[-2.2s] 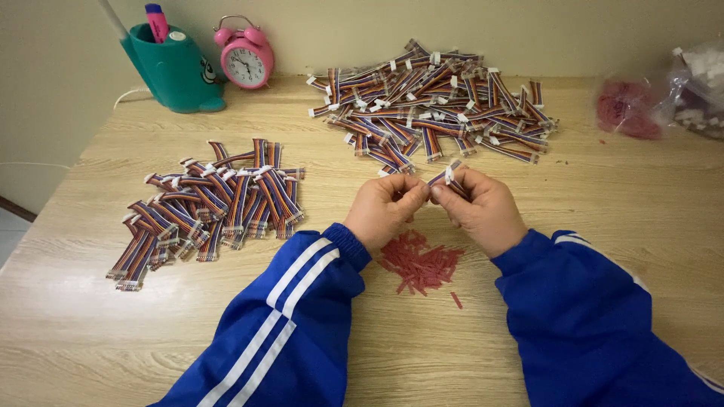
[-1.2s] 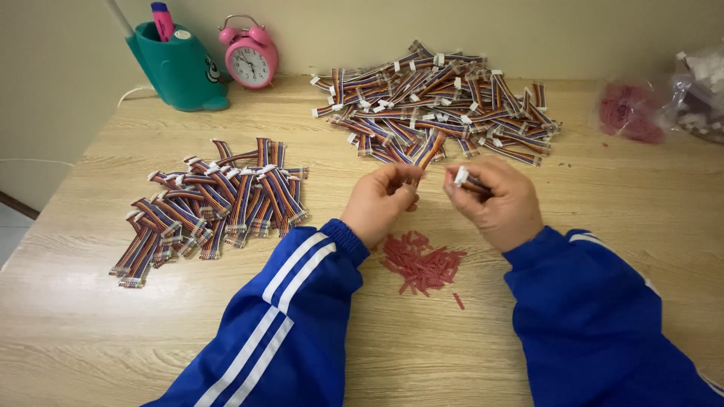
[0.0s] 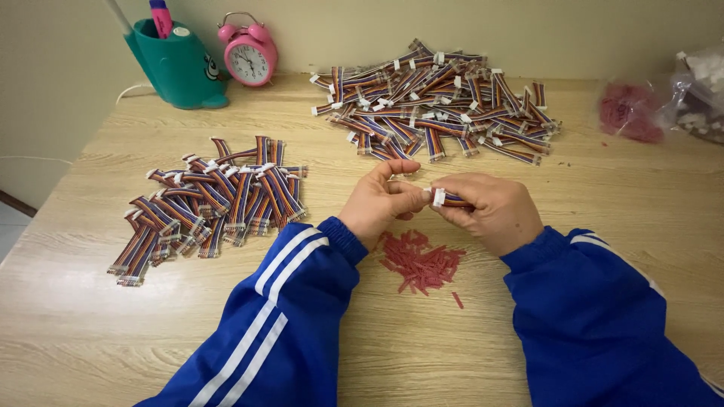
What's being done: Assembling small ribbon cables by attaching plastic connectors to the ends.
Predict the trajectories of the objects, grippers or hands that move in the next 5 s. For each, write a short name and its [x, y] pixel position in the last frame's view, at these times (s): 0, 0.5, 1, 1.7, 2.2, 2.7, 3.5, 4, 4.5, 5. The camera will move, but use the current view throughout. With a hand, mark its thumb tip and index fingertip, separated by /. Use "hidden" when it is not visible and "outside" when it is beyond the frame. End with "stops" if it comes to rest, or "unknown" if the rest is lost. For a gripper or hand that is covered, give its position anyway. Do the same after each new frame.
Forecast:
striped ribbon cable with white connector: [433, 194] [438, 191] [442, 192] [446, 189] [450, 193] [450, 195] [450, 202] [450, 202] [448, 194] [448, 193]
left hand: [428, 198]/[415, 168] [427, 194]/[415, 172] [422, 190]/[421, 177] [422, 189]/[426, 178] [426, 191]/[429, 179] [426, 194]/[431, 183] [428, 199]/[432, 188] [429, 200]/[434, 190] [425, 194]/[428, 183] [426, 191]/[428, 181]
right hand: [435, 208]/[431, 187] [433, 204]/[431, 183] [431, 204]/[425, 174] [447, 194]/[450, 197] [444, 194]/[450, 197] [446, 194]/[451, 200] [446, 199]/[453, 204] stops

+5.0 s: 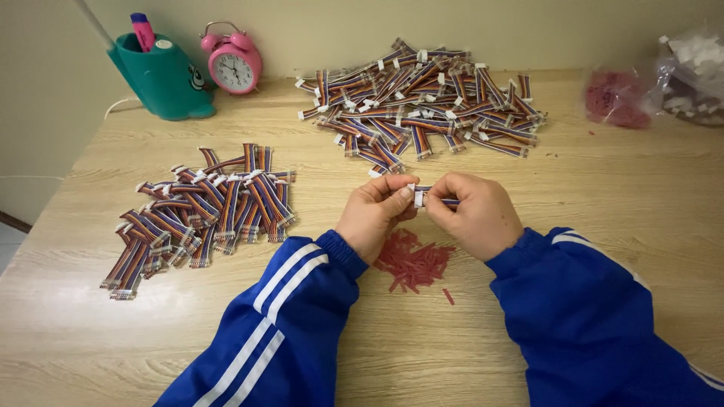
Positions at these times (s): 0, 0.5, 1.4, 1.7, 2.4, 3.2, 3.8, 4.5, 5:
striped ribbon cable with white connector: [445, 202] [447, 198] [472, 164] [474, 161] [458, 172] [464, 174] [457, 180] stops
striped ribbon cable with white connector: [433, 191] [436, 195] [361, 139] [414, 163] [412, 181] [262, 192] [269, 197] stops
striped ribbon cable with white connector: hidden hidden hidden hidden hidden hidden hidden [382, 161] [396, 173]
left hand: [412, 190]/[415, 181] [416, 196]/[418, 183] [325, 147]/[326, 135] [373, 166]/[377, 154] [398, 180]/[394, 171] [253, 166]/[253, 168] [405, 192]/[408, 159] [393, 185]/[393, 179] [398, 199]/[387, 186]
right hand: [428, 198]/[433, 203] [431, 194]/[436, 194] [449, 165]/[459, 160] [450, 157]/[455, 160] [430, 170]/[441, 184] [443, 170]/[442, 178] [436, 181]/[436, 181] stops

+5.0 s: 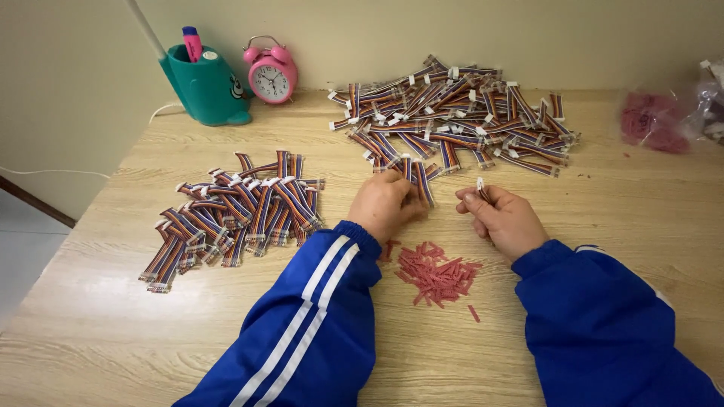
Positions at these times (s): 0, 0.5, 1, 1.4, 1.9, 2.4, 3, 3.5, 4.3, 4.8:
striped ribbon cable with white connector: [484, 194] [487, 193] [497, 183] [497, 187] [461, 222] [491, 210] [486, 306] [488, 217] [476, 195] [476, 195]
striped ribbon cable with white connector: [405, 172] [409, 178] [440, 173] [455, 171] [410, 133] [421, 154] [428, 163] [435, 171] [443, 183] [443, 190]
striped ribbon cable with white connector: [423, 184] [429, 191] [453, 230] [453, 230] [453, 234] [475, 198] stops
left hand: [423, 209]/[413, 197] [405, 173]/[407, 168] [401, 163]/[409, 157] [460, 181]/[454, 172] [391, 164]/[398, 149] [399, 169]/[399, 158] [404, 175]/[407, 164] [412, 179]/[411, 168] [421, 187]/[423, 176] [429, 189]/[431, 176]
right hand: [465, 194]/[462, 196] [468, 192]/[465, 195] [476, 173]/[468, 176] [464, 180]/[475, 187] [444, 230]/[446, 215] [483, 221]/[477, 208] [481, 314]/[485, 312] [468, 229]/[465, 217] [449, 211]/[449, 191] [453, 204]/[458, 181]

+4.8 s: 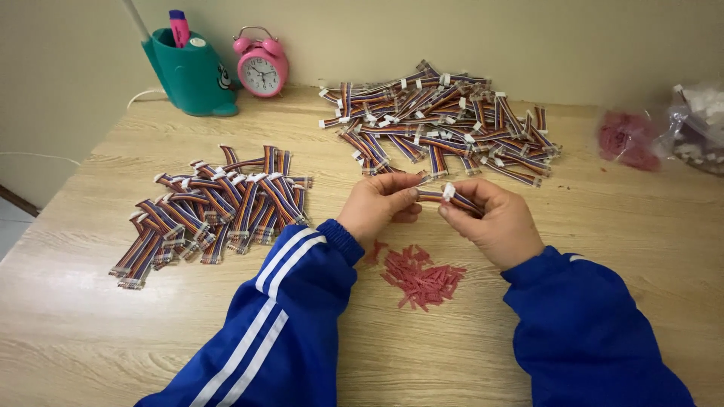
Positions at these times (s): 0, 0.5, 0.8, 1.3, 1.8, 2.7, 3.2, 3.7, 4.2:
striped ribbon cable with white connector: [432, 196] [430, 205] [431, 204] [439, 202] [439, 204] [444, 204] [446, 203] [451, 209] [452, 211]
left hand: [418, 193]/[420, 181] [434, 209]/[428, 186] [429, 209]/[427, 188] [430, 204]/[418, 184] [430, 205]/[417, 184] [431, 206]/[423, 189] [422, 198]/[425, 189] [428, 203]/[432, 196] [432, 205]/[435, 197]
right hand: [442, 209]/[447, 187] [439, 226]/[440, 203] [434, 217]/[438, 194] [437, 211]/[443, 193] [435, 213]/[445, 197] [434, 217]/[441, 194] [452, 203]/[452, 199] [444, 209]/[452, 209] [447, 210]/[452, 210]

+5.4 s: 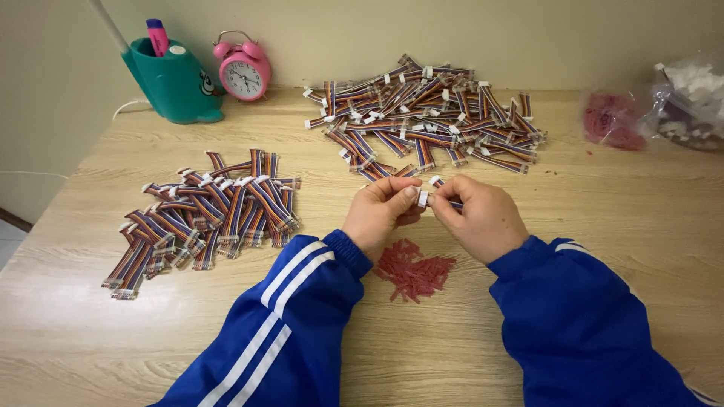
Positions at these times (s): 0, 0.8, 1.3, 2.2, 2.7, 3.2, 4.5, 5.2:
striped ribbon cable with white connector: [447, 203] [447, 205] [447, 203] [495, 156] [466, 176] [479, 171] [453, 197] [455, 204]
striped ribbon cable with white connector: [438, 198] [438, 197] [439, 195] [406, 170] [412, 171] [421, 175] [426, 187] [444, 201]
left hand: [416, 189]/[419, 183] [415, 190]/[418, 183] [417, 187]/[421, 179] [369, 154]/[375, 143] [382, 163]/[387, 154] [381, 159]/[394, 158] [411, 187]/[417, 176] [422, 197]/[427, 185]
right hand: [433, 200]/[440, 199] [432, 203]/[439, 203] [433, 202]/[437, 204] [479, 157]/[480, 151] [438, 171]/[440, 175] [453, 171]/[461, 178] [440, 188]/[440, 186] [439, 198]/[440, 200]

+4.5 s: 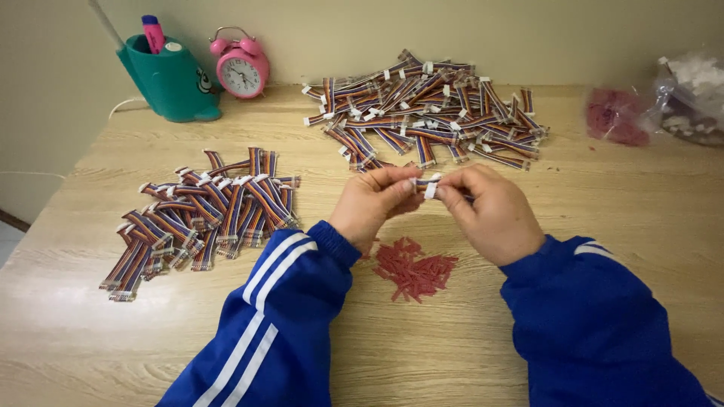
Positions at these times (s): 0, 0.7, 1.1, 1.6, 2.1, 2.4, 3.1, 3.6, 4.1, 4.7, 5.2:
striped ribbon cable with white connector: [455, 194] [457, 202] [489, 169] [487, 203] [487, 194] [479, 192] [493, 168] [440, 222] [427, 238] [427, 239] [415, 240]
striped ribbon cable with white connector: [428, 185] [446, 199] [400, 160] [268, 201] stops
striped ribbon cable with white connector: [456, 198] [456, 198] [456, 198] [455, 196] [450, 188] [430, 194] [434, 181] [406, 158] [410, 168] [410, 172] [413, 175]
left hand: [411, 185]/[418, 173] [423, 195]/[428, 183] [365, 151]/[375, 141] [263, 161]/[263, 165] [262, 147]/[262, 138] [389, 180]/[385, 164] [403, 181]/[404, 178] [369, 161]/[372, 156] [377, 166]/[379, 160] [377, 168]/[381, 163] [381, 171]/[383, 165]
right hand: [441, 186]/[442, 184] [441, 196]/[442, 198] [474, 171]/[475, 156] [463, 215]/[484, 204] [468, 205]/[478, 200] [454, 204]/[462, 196] [462, 166]/[470, 180] [419, 239]/[419, 229] [416, 247]/[413, 242] [420, 248]/[417, 239] [409, 247]/[408, 237]

